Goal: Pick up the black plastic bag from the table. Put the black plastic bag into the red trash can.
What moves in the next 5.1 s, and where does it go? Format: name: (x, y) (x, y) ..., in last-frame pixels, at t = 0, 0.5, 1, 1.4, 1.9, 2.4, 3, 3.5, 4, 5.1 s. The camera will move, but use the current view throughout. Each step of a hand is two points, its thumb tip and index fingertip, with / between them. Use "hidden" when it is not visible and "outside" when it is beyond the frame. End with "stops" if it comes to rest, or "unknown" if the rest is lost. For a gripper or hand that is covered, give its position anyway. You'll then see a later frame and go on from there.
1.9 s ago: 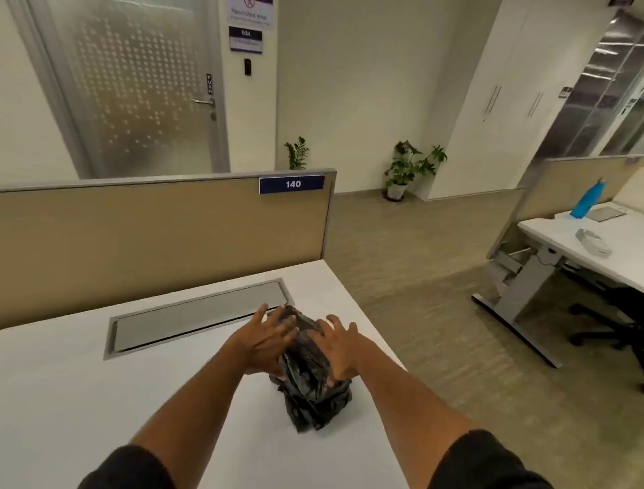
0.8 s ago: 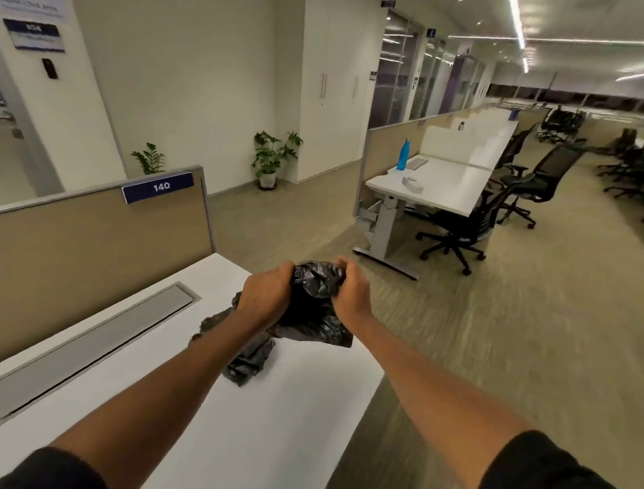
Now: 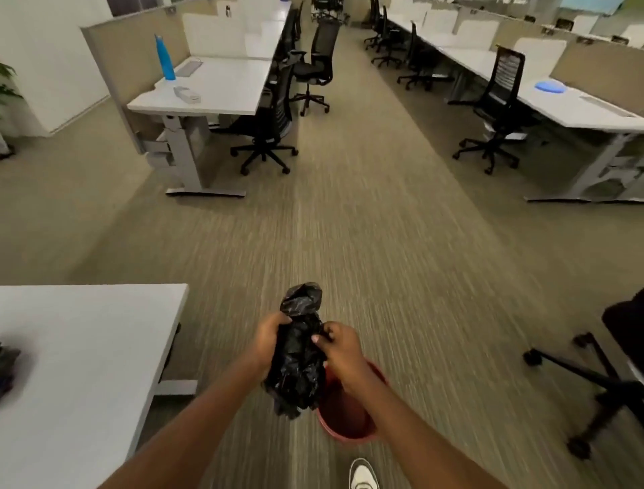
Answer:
black plastic bag: (298, 351) (372, 363) (365, 388) (361, 390) (373, 375) (393, 386) (373, 389) (365, 389) (365, 396) (361, 393)
left hand: (290, 319)/(302, 330) (336, 333)/(335, 341) (345, 372)/(346, 378) (366, 378)/(369, 374) (350, 382)/(354, 374) (392, 401)/(389, 383) (356, 387)/(365, 386) (344, 367)/(348, 371) (332, 379)/(334, 385) (354, 379)/(353, 392)
right hand: (314, 339)/(314, 342) (421, 340)/(421, 341) (418, 346)/(416, 359) (375, 363)/(371, 372) (406, 376)/(405, 377) (397, 376)/(389, 380) (375, 386)/(373, 383) (414, 398)/(408, 390) (414, 395)/(411, 397) (381, 380)/(379, 380)

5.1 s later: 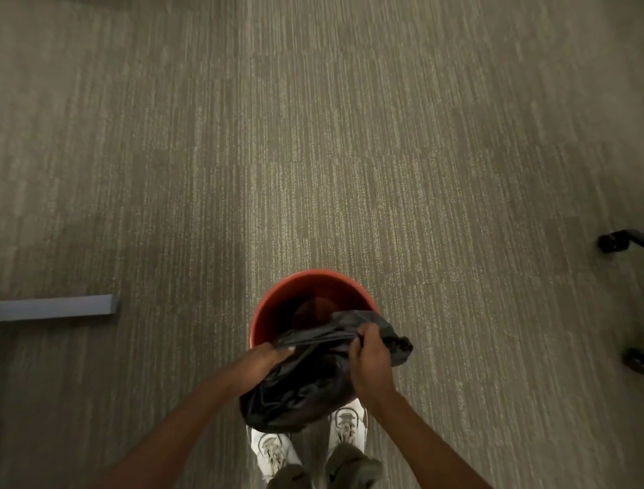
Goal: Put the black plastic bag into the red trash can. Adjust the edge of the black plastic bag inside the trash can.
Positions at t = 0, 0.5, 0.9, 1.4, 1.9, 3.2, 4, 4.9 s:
black plastic bag: (314, 371) (322, 334) (331, 317) (330, 322) (326, 318) (314, 340) stops
left hand: (298, 351)/(300, 364) (277, 282)/(269, 287) (295, 269)/(281, 277) (277, 282)/(269, 289) (289, 301)/(255, 308) (256, 357)/(249, 350) (235, 334)/(249, 348) (241, 324)/(254, 329)
right hand: (356, 338)/(353, 340) (345, 267)/(346, 272) (356, 268)/(368, 275) (356, 285)/(364, 286) (380, 320)/(410, 336) (362, 407)/(366, 388) (333, 410)/(339, 404) (347, 402)/(349, 398)

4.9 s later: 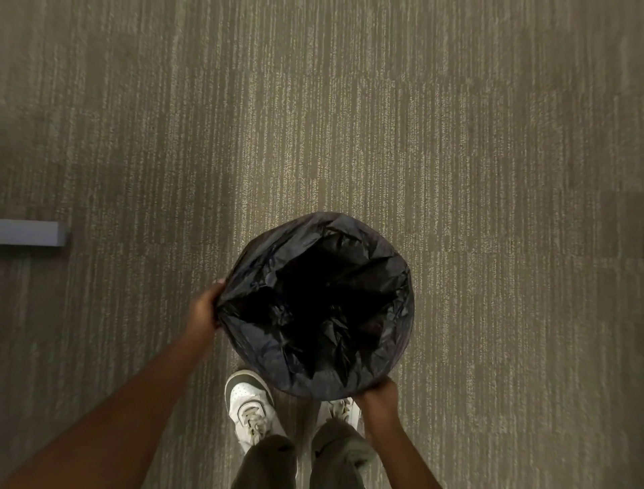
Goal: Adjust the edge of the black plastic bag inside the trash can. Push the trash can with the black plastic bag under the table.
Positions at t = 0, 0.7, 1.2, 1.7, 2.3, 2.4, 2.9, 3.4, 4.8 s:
black plastic bag: (316, 305) (320, 308) (327, 307) (323, 306) (323, 307) (323, 302) (322, 307) (309, 308) outside
red trash can: (318, 308) (318, 308) (318, 308) (318, 308) (318, 308) (318, 308) (314, 317) (275, 337) outside
left hand: (223, 279)/(239, 287) (248, 254)/(253, 260) (281, 266)/(273, 264) (268, 314)/(264, 311) (276, 328)/(265, 323) (283, 321)/(277, 312) (214, 261)/(222, 285) (242, 325)/(238, 315) outside
right hand: (352, 387)/(357, 385) (409, 330)/(402, 331) (361, 307)/(343, 299) (347, 269)/(346, 258) (309, 347)/(329, 343) (312, 328)/(325, 327) (402, 281)/(419, 270) (391, 304)/(385, 288) outside/(13, 278)

